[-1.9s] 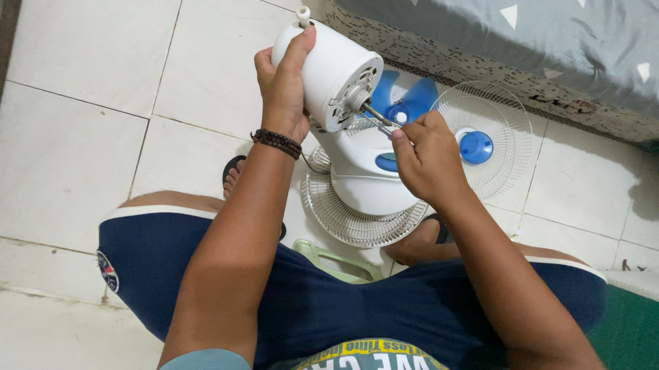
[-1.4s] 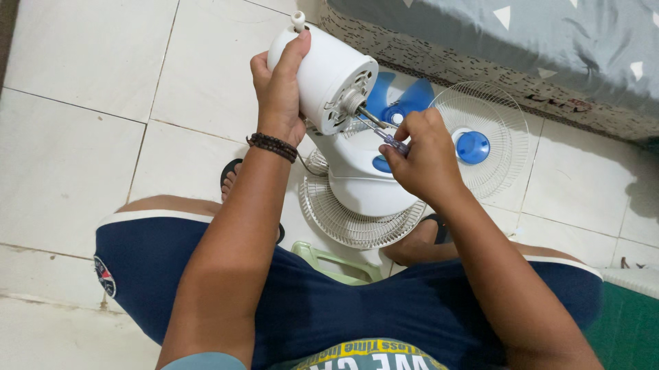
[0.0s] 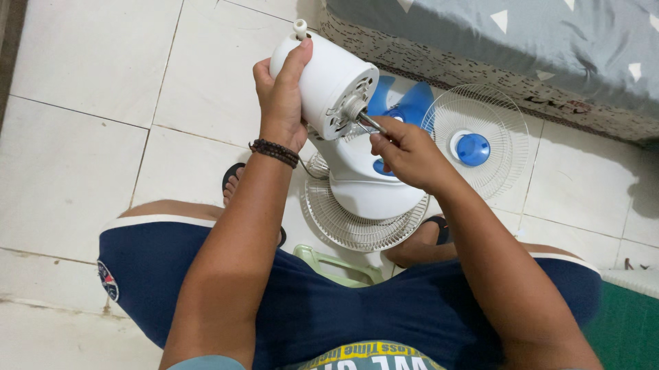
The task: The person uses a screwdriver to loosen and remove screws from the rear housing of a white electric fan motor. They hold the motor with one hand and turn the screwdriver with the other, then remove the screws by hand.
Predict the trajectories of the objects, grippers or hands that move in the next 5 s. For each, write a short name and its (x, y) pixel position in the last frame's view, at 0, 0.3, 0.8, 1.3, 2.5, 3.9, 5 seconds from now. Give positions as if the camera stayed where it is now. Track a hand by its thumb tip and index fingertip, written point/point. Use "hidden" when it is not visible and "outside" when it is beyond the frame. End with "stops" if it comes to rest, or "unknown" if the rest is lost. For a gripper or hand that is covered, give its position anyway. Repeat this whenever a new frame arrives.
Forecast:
white electric fan motor on its stand: (326, 84) (328, 85) (330, 87) (328, 87) (327, 90) (307, 98) (303, 95)
screwdriver with translucent purple handle: (371, 131) (367, 130) (366, 130) (371, 136) hidden (398, 160) hidden
small metal screw: hidden hidden hidden hidden hidden (381, 114) (329, 116)
left hand: (305, 44)/(287, 55) (307, 47)/(287, 56) (307, 46)/(290, 56) (305, 47)/(288, 56) (305, 48)/(287, 57) (276, 57)/(269, 66) (269, 59)/(265, 64)
right hand: (373, 141)/(363, 123) (373, 137)/(361, 122) (372, 136)/(362, 125) (361, 142)/(361, 121) (350, 128)/(360, 126) (382, 118)/(383, 114) (330, 121)/(331, 121)

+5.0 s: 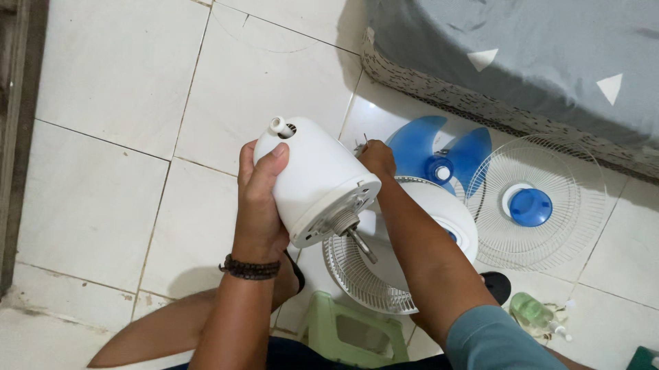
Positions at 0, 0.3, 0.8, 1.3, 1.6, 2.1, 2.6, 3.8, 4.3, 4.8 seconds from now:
white electric fan motor on its stand: (319, 181) (319, 179) (319, 177) (332, 165) (332, 171) (333, 174) stops
screwdriver with translucent purple handle: hidden hidden (421, 185) (436, 258) (390, 284) (382, 291) (378, 274) (371, 262) (373, 257) (375, 280)
left hand: (279, 147)/(280, 135) (280, 147)/(279, 135) (278, 142)/(277, 136) (300, 132)/(286, 122) (298, 140)/(289, 129) (300, 144)/(291, 131) (301, 142)/(292, 129) (301, 140)/(293, 129) (308, 147)/(293, 137) (306, 143)/(293, 137)
right hand: (360, 156)/(362, 155) (357, 152)/(360, 151) (404, 172)/(407, 153) (434, 277)/(424, 236) (388, 296)/(375, 263) (383, 305)/(373, 272) (381, 290)/(370, 260) (381, 274)/(365, 251) (382, 264)/(375, 283) (379, 295)/(389, 296)

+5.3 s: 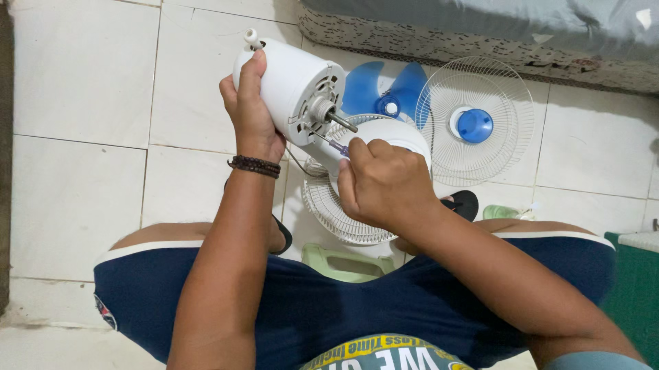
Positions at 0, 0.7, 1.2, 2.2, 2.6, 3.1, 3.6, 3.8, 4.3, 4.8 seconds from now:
left hand: (255, 55)/(251, 67) (256, 56)/(251, 67) (258, 55)/(251, 68) (250, 56)/(248, 65) (249, 56)/(253, 65) (252, 55)/(251, 65) (254, 55)/(247, 68) (252, 53)/(259, 64) (254, 53)/(267, 65) (254, 52)/(275, 65)
right hand: (345, 163)/(358, 158) (350, 150)/(343, 139) (355, 153)/(360, 154) (352, 151)/(363, 155) (362, 160)/(350, 155) (348, 156)/(361, 149) (353, 155)/(359, 158) (351, 159)/(350, 158) (356, 160)/(356, 151) (356, 163)/(344, 145)

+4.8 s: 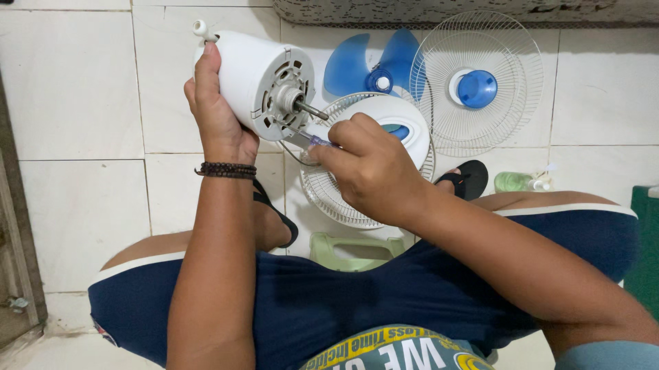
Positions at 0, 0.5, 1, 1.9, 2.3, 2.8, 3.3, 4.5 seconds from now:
screwdriver with translucent purple handle: (316, 140) (315, 136) (325, 138) (326, 140) (324, 139) (330, 143) (324, 142) (320, 140)
left hand: (203, 47)/(234, 57) (206, 48)/(238, 58) (209, 49)/(237, 60) (207, 51)/(221, 62) stops
right hand: (328, 158)/(310, 141) (328, 151)/(337, 150) (320, 153)/(334, 121) (326, 141)/(343, 144) (325, 151)/(349, 150) (330, 153)/(341, 144) (326, 153)/(349, 152) (332, 149)/(333, 147)

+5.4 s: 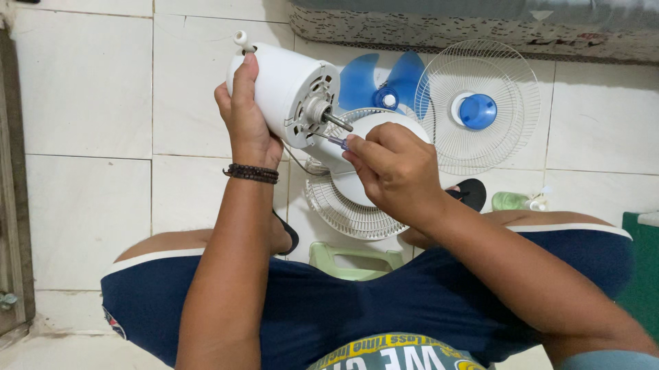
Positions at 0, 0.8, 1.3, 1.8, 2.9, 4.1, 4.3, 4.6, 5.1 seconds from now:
white electric fan motor on its stand: (285, 95) (287, 95) (291, 96) (291, 97) (291, 98) (301, 98) (300, 100) (297, 98) (295, 97)
screwdriver with translucent purple handle: (340, 143) (341, 146) (342, 146) (343, 151) (346, 148) (351, 154) (348, 156) (348, 155) (352, 148)
left hand: (246, 59)/(242, 69) (248, 60)/(245, 72) (252, 60)/(248, 73) (252, 62)/(248, 75) (251, 62)/(248, 74) (246, 74)/(280, 64) (243, 73)/(283, 64) (239, 75)/(278, 61) (236, 77)/(274, 61)
right hand: (347, 154)/(349, 144) (356, 158)/(363, 161) (351, 151)/(368, 159) (358, 160)/(361, 162) (355, 163)/(365, 159) (354, 162)/(357, 156) (363, 157)/(372, 167) (359, 165)/(378, 173) (368, 160)/(371, 158)

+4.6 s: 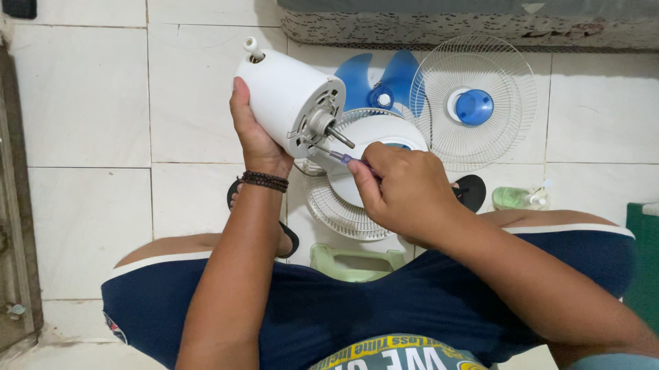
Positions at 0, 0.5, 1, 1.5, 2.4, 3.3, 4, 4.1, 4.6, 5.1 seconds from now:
screwdriver with translucent purple handle: (343, 157) (347, 151) (347, 152) (347, 149) (344, 156) (339, 163) (327, 157) (326, 157) (324, 160) (328, 148)
left hand: (233, 81)/(272, 65) (230, 83)/(267, 66) (226, 84)/(265, 66) (227, 85)/(264, 66) (229, 85)/(265, 67) (233, 89)/(266, 71) (236, 87)/(270, 79) stops
right hand: (354, 167)/(374, 175) (364, 162)/(366, 160) (358, 165)/(372, 167) (356, 158)/(370, 157) (346, 169)/(351, 155) (326, 153)/(324, 137) (318, 145)/(318, 135) (317, 146)/(317, 136) (319, 151)/(317, 132) (320, 145)/(319, 134)

